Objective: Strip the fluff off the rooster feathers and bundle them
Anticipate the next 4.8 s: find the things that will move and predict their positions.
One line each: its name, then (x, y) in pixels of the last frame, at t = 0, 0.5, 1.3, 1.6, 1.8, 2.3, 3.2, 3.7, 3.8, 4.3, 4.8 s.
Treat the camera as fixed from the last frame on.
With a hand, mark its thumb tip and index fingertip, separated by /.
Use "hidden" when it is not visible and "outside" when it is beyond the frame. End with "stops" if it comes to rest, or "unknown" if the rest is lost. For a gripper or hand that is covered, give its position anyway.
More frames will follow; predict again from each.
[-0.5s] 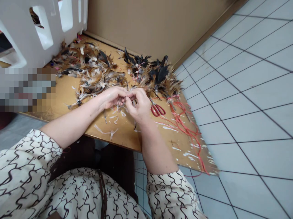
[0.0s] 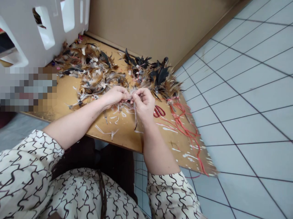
left hand: (129, 98)/(128, 99) (129, 95)/(130, 90) (130, 97)/(131, 98) (131, 92)/(129, 94) (129, 97)/(130, 93) (126, 99)/(129, 93) (129, 96)/(132, 95) (130, 95)/(131, 95) (129, 94)/(130, 94) (126, 92)/(127, 91) (125, 92)/(127, 90)
right hand: (131, 93)/(135, 96) (129, 93)/(134, 97) (130, 95)/(134, 96) (129, 96)/(134, 97) (128, 95)/(133, 97) (130, 96)/(127, 95) (133, 95)/(131, 96) (132, 95)/(131, 97) (131, 95)/(131, 97) (131, 95)/(130, 99) (132, 95)/(135, 97)

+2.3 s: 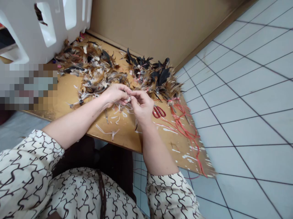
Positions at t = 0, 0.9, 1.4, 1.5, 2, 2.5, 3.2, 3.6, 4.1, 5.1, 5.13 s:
brown feather bundle with white string: (130, 97) (131, 98) (130, 97) (130, 97) (129, 95) (129, 95) (130, 96) (131, 95) (130, 93) (132, 92) (132, 92)
left hand: (128, 99)/(131, 93) (131, 96)/(133, 95) (131, 95)/(132, 95) (130, 94)/(132, 94) (128, 92)/(128, 91) (127, 92)/(128, 90) (129, 91)/(128, 88) (128, 93)/(126, 95) (131, 90)/(126, 90) (136, 93)/(129, 94) (135, 94)/(129, 94)
right hand: (131, 96)/(129, 95) (135, 95)/(132, 97) (133, 95)/(132, 97) (133, 95)/(132, 97) (132, 95)/(132, 99) (134, 96)/(136, 98) (133, 94)/(136, 96) (135, 93)/(138, 95) (130, 95)/(132, 97) stops

